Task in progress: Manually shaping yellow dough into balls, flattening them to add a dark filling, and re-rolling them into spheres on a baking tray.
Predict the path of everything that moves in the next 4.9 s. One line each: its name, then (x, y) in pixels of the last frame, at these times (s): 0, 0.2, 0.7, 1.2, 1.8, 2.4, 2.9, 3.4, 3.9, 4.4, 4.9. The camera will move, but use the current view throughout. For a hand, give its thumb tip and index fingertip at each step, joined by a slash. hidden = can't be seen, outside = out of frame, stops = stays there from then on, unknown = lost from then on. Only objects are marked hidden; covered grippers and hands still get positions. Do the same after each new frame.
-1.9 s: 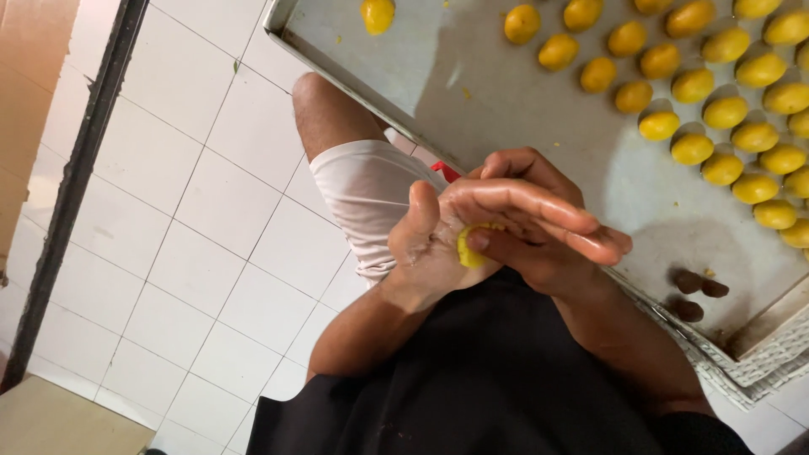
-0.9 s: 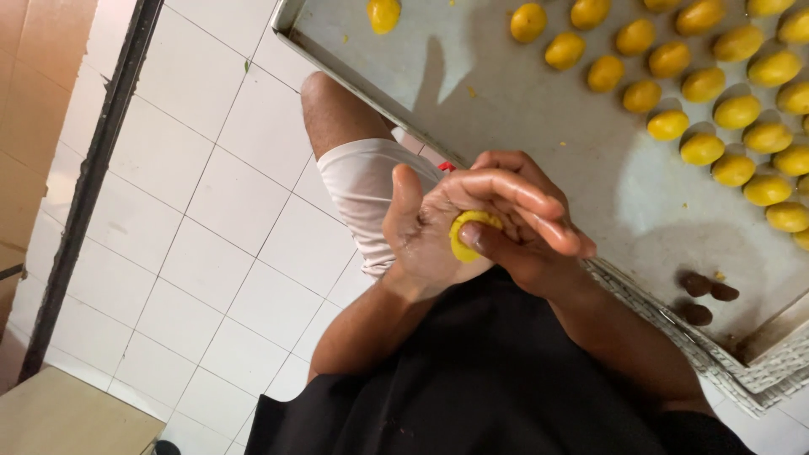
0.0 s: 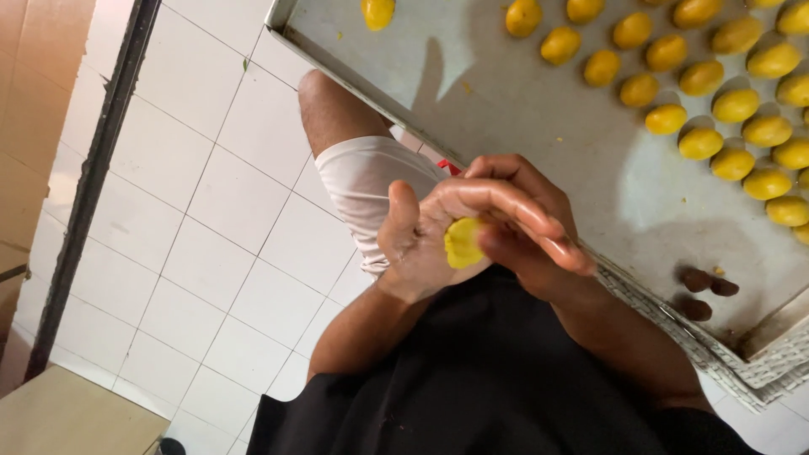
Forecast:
yellow dough piece: (465, 243) (465, 248) (474, 241) (460, 246) (429, 357) (516, 332) (529, 316) (532, 314) (375, 411) (530, 317) (639, 251)
left hand: (391, 182)/(554, 236) (389, 192)/(562, 240) (388, 188)/(562, 236) (369, 199)/(530, 241) (354, 347)/(461, 351) (477, 284)/(532, 294) (483, 281)/(527, 295) (491, 266)/(543, 277) outside/(291, 407) (617, 219)/(583, 196) (593, 206)/(584, 186)
right hand: (482, 239)/(476, 178) (472, 234)/(478, 184) (469, 255)/(475, 172) (461, 241)/(468, 187) (444, 351)/(429, 306) (533, 299)/(540, 281) (534, 304)/(540, 274) (550, 287)/(567, 260) (579, 226)/(539, 203) (624, 241)/(593, 166) (646, 265)/(621, 179)

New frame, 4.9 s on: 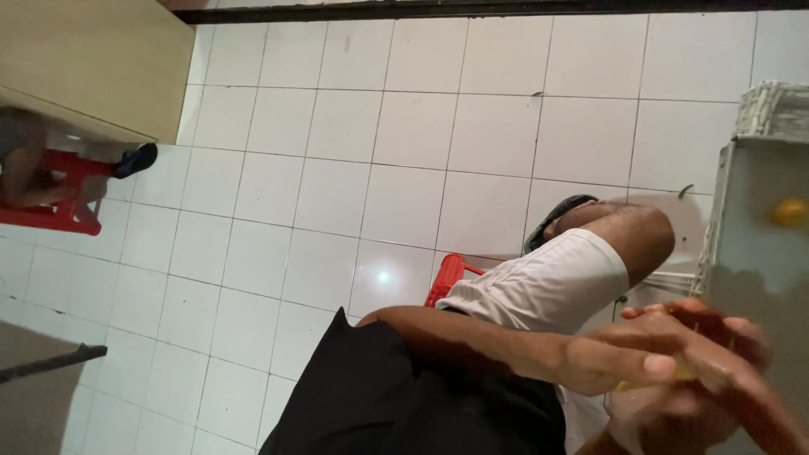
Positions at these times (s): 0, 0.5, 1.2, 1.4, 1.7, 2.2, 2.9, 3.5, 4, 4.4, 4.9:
yellow dough piece: (657, 378) (763, 331) outside outside outside outside (767, 400) (755, 400) (747, 382) (762, 383) (798, 424)
dark brown filling piece: (696, 437) (696, 437) (696, 437) (696, 437) (696, 437) (720, 441) (726, 391) (717, 383) (723, 375) (742, 390) (766, 410)
left hand: (651, 315)/(669, 295) (786, 297)/outside outside outside outside outside outside outside (796, 311)/outside (798, 320)/outside (803, 404)/outside
right hand: (689, 395)/(730, 317) (736, 357)/outside (774, 423)/outside (774, 446)/outside outside (705, 447)/(766, 452) (740, 402)/(782, 428) (689, 395)/(749, 423) (709, 394)/(763, 414) (735, 399)/(784, 391) (764, 419)/outside

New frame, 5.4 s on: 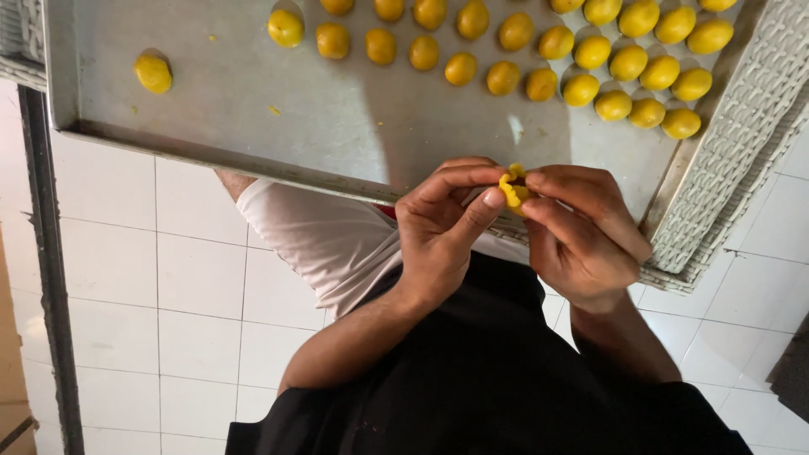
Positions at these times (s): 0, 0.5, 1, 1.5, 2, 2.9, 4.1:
yellow dough piece: (514, 188) (525, 205) (526, 212) (515, 203) (519, 205) (515, 212) (511, 189)
dark brown filling piece: (520, 185) (530, 202) (530, 209) (513, 201) (517, 205) hidden hidden
left hand: (500, 202)/(500, 178) (510, 222)/(502, 190) (506, 214)/(505, 192) (490, 210)/(492, 186) (503, 217)/(498, 194) (511, 233)/(522, 198) (497, 205)/(502, 166)
right hand: (526, 190)/(526, 202) (517, 237)/(562, 181) (520, 230)/(563, 200) (522, 238)/(580, 188) (524, 215)/(559, 195) (528, 236)/(530, 171) (518, 211)/(564, 179)

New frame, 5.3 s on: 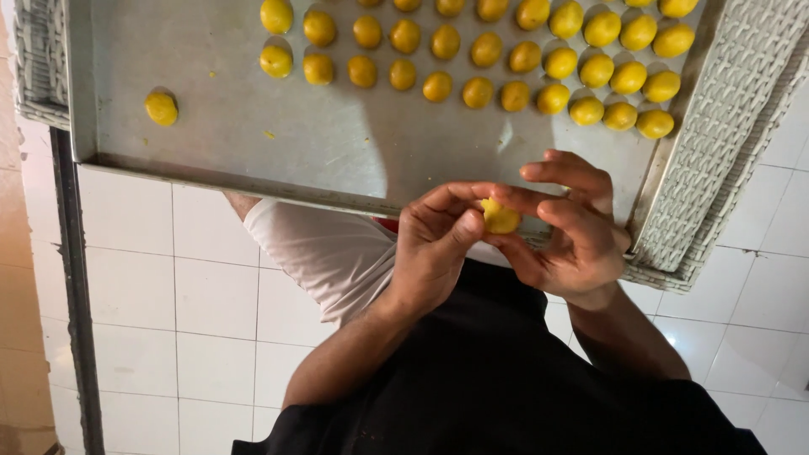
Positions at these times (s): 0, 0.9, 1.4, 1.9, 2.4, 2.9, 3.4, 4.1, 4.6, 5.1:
yellow dough piece: (499, 216) (491, 222) (500, 237) (520, 239) (514, 207) (578, 190) (565, 205) (572, 199) (552, 190) (521, 193)
left hand: (483, 220)/(493, 197) (470, 220)/(498, 206) (474, 229)/(504, 216) (502, 239)/(519, 213) (503, 216)/(503, 184) (556, 197)/(549, 166) (548, 218)/(546, 180) (544, 206)/(545, 169) (533, 199)/(532, 158) (513, 190)/(515, 161)
right hand: (483, 227)/(539, 203) (475, 243)/(530, 217) (494, 277)/(544, 198) (533, 252)/(589, 194) (499, 234)/(551, 211) (569, 208)/(624, 196) (549, 234)/(632, 189) (553, 230)/(647, 181) (532, 216)/(603, 170) (508, 212)/(573, 160)

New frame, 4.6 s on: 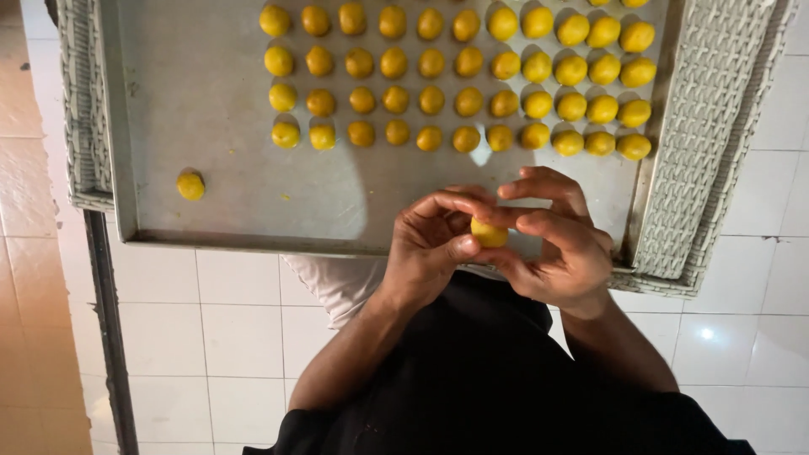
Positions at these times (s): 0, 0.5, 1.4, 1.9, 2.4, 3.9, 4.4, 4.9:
yellow dough piece: (489, 231) (472, 233) (469, 233) (451, 253) hidden hidden hidden hidden
left hand: (478, 239)/(478, 203) (463, 232)/(465, 207) (428, 216)/(465, 181) (425, 218)/(478, 169) (359, 282)/(397, 183) (377, 233)/(429, 179) (366, 243)/(397, 165) (334, 204)/(410, 155)
right hand: (473, 255)/(514, 219) (455, 254)/(492, 213) (443, 249)/(469, 218) (432, 315)/(421, 214) (387, 342)/(351, 238) (379, 336)/(344, 254) (400, 349)/(345, 235) (388, 323)/(349, 220)

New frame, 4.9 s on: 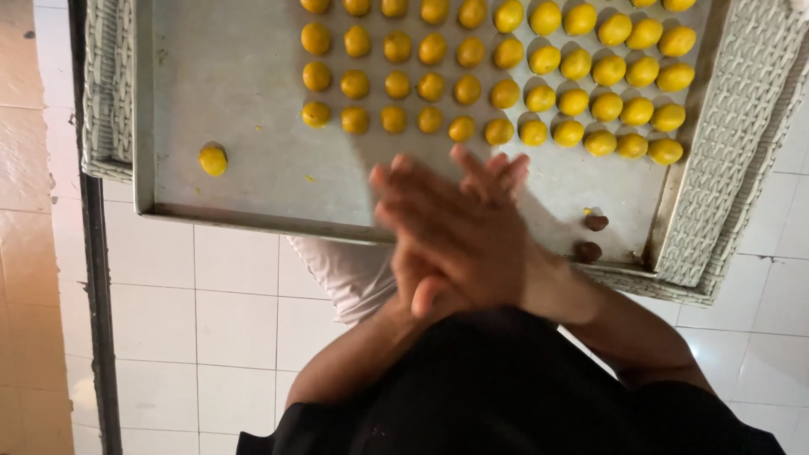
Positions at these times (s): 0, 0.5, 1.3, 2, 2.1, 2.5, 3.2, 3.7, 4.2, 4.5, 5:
yellow dough piece: hidden hidden hidden hidden hidden hidden (384, 255) (379, 262) (398, 271) (432, 234) hidden
left hand: (359, 192)/(439, 148) (320, 195)/(418, 120) (377, 231)/(429, 160) (266, 204)/(358, 109) (290, 205)/(386, 122) (303, 238)/(358, 164) (252, 218)/(338, 111) (270, 206)/(363, 104) (325, 231)/(401, 152) (386, 180)/(466, 146) (342, 207)/(425, 143)
right hand: (415, 319)/(377, 210) (417, 311)/(388, 194) (386, 355)/(348, 257) (402, 369)/(373, 274) (394, 385)/(361, 285) (396, 400)/(353, 303) (410, 362)/(387, 264) (402, 382)/(374, 294) (399, 377)/(371, 286) (482, 290)/(475, 174) (390, 366)/(352, 257)

